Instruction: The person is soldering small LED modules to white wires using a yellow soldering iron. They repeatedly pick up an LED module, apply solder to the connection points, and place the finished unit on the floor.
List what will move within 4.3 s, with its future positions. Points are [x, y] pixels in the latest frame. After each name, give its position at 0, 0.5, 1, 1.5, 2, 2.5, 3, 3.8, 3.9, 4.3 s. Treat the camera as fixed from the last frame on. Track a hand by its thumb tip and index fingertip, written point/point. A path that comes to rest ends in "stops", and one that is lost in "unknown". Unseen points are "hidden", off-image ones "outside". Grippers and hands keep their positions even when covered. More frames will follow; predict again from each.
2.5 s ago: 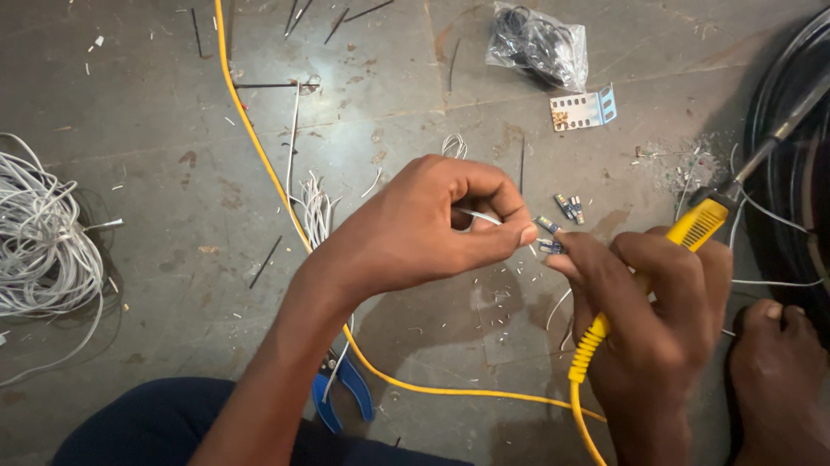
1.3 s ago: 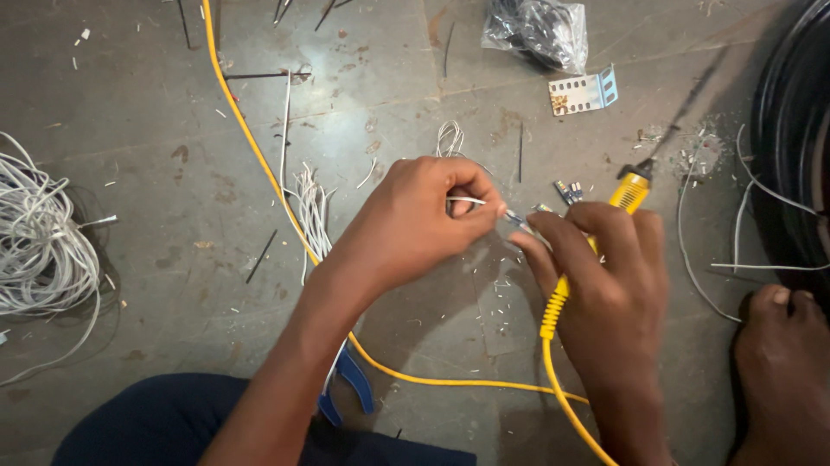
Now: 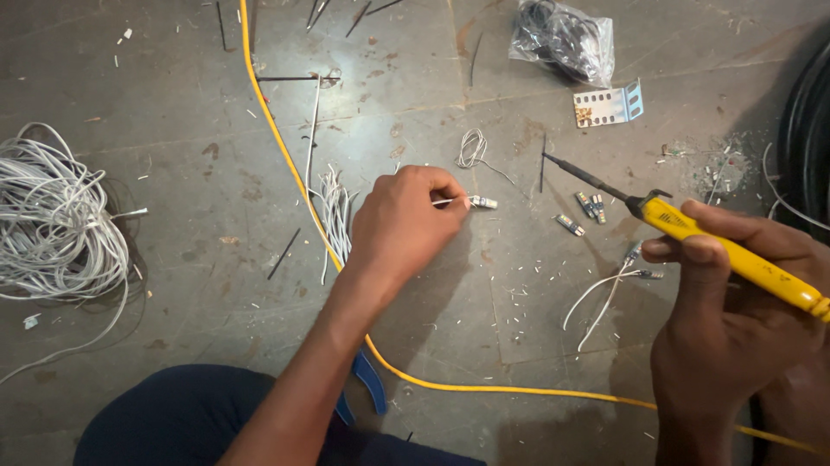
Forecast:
yellow soldering iron: [687, 229] [700, 292] [670, 213] [644, 208] [600, 209] [596, 205] [591, 203] [696, 225] [677, 228] [668, 225]
LED module with white wire: [472, 201] [496, 207] [540, 242] [519, 233] [498, 228] stops
left hand: [462, 202]/[459, 201] [493, 209]/[485, 218] [528, 248]/[525, 249] [510, 231]/[500, 228] [489, 221]/[481, 217] [486, 221]/[478, 219] [481, 219]/[476, 219] stops
right hand: [704, 232]/[712, 224] [644, 254]/[646, 231] [553, 257]/[567, 229] [540, 254]/[553, 232] [514, 249]/[521, 229] [510, 246]/[518, 223] [510, 246]/[518, 228] [775, 242]/[732, 242] [749, 230]/[705, 239] [738, 222]/[695, 229]

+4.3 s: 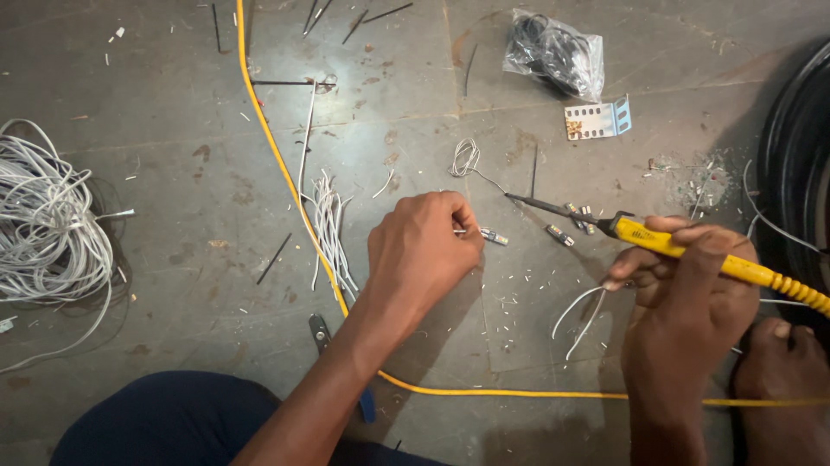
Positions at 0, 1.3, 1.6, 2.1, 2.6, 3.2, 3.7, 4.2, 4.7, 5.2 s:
yellow soldering iron: [652, 239] [649, 277] [632, 277] [614, 275] [616, 278] [607, 277] [597, 280] [592, 281] stops
right hand: [718, 239]/[678, 243] [697, 263]/[673, 274] [665, 264]/[683, 277] [638, 256]/[651, 268] [638, 264]/[656, 274] [618, 260]/[638, 270] [600, 264]/[636, 274] [595, 266]/[640, 278] [585, 259]/[615, 278] [596, 254]/[590, 283]

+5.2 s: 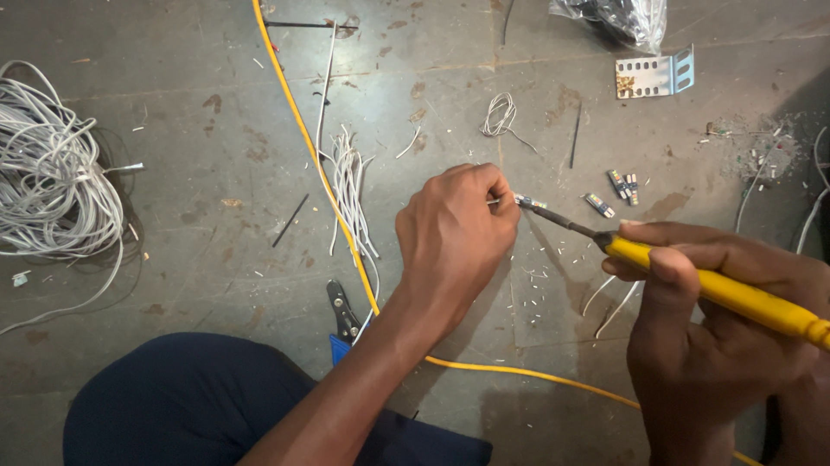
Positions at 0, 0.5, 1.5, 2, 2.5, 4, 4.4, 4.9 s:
yellow soldering iron: [651, 261] [648, 261] [655, 261] [675, 258] [744, 260] [760, 247] outside outside
LED module with white wire: [520, 199] [521, 201] [518, 199] [522, 196] [524, 198] [639, 235] [619, 245] [753, 283]
left hand: [507, 199]/[496, 204] [507, 199]/[498, 200] [504, 196]/[496, 203] [507, 197]/[498, 202] [506, 199]/[497, 201] [594, 232]/[587, 227] [561, 232]/[554, 227] [545, 196]/[546, 170]
right hand: [668, 228]/[650, 261] [658, 240]/[701, 254] [670, 244]/[664, 264] [709, 261]/[693, 284] [796, 270]/[730, 278] [651, 262]/[681, 250] outside outside

